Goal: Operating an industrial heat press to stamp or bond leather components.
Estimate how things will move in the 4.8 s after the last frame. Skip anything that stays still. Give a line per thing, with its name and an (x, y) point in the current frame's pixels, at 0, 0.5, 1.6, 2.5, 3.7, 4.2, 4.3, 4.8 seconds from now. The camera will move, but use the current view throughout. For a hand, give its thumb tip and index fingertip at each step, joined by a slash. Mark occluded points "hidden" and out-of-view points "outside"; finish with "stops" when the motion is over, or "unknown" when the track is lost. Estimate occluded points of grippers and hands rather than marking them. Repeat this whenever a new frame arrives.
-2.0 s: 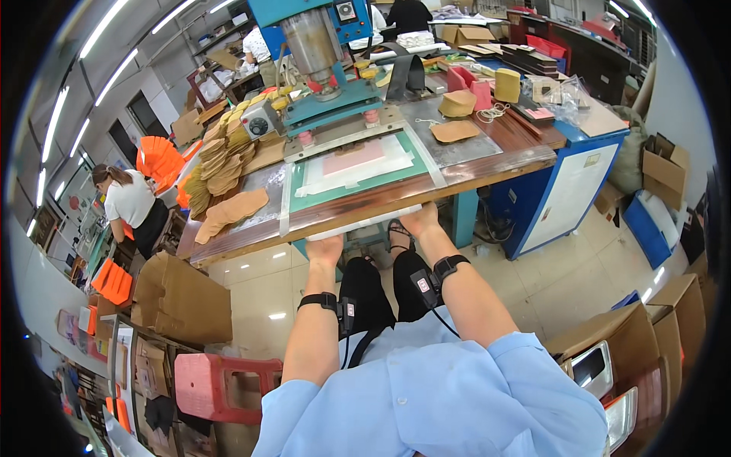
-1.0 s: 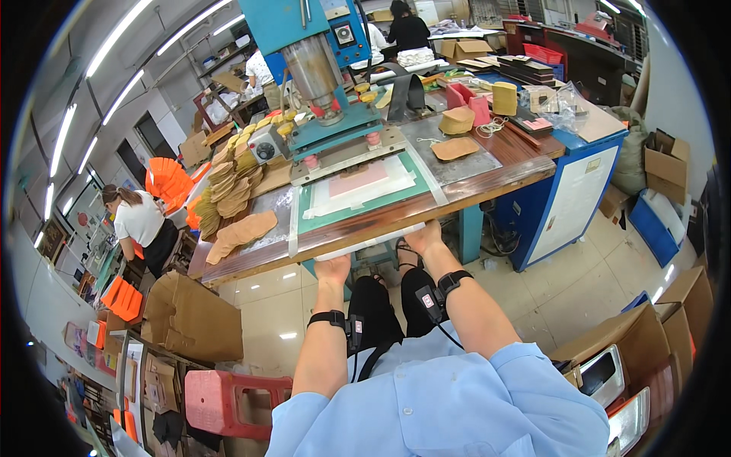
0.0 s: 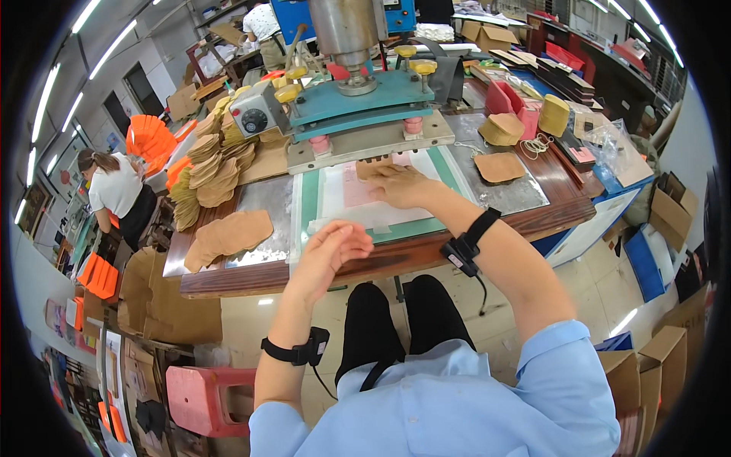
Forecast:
tan leather piece: (372, 168) (306, 213) (249, 227) stops
tan leather piece: (499, 167) (499, 167) (384, 191) (375, 172) stops
left hand: (346, 229)/(360, 229) (288, 213)/(287, 209) (374, 257)/(369, 234) (380, 211)/(370, 185) (379, 202)/(365, 182) (368, 195)/(360, 181) (369, 197)/(362, 183) (371, 210)/(364, 196)
right hand: (376, 191)/(373, 175) (424, 209)/(419, 195) (408, 214)/(402, 205) (395, 202)/(387, 190) (394, 195)/(389, 181) (403, 187)/(392, 181) (406, 185)/(392, 180) (419, 193)/(399, 181)

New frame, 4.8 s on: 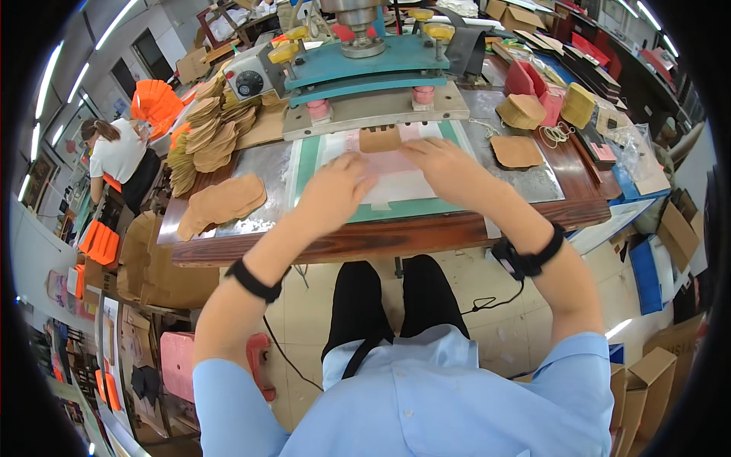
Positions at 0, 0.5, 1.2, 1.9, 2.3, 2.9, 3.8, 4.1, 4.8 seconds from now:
left hand: (372, 183)/(366, 167) (340, 248)/(361, 251) (315, 228)/(326, 213) (312, 221)/(325, 207) (315, 224)/(327, 210) (329, 222)/(340, 210) (315, 223)/(325, 208) (313, 224)/(326, 208) unknown
right hand: (427, 169)/(406, 154) (449, 223)/(437, 222) (463, 206)/(448, 196) (458, 205)/(446, 199) (460, 205)/(444, 192) (463, 204)/(454, 210) (460, 205)/(448, 200) (459, 206)/(445, 192) (460, 208)/(444, 192)

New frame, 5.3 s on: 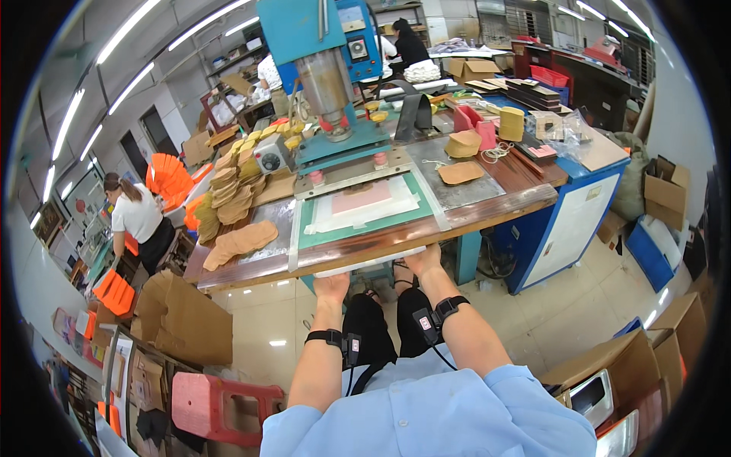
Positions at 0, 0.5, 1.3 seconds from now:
tan leather piece: (359, 189) (359, 189) (315, 228)
left hand: (317, 262)/(325, 248) (356, 284)/(372, 293) (303, 228)/(308, 222)
right hand: (431, 230)/(416, 222) (405, 247)/(400, 252) (329, 249)/(313, 235)

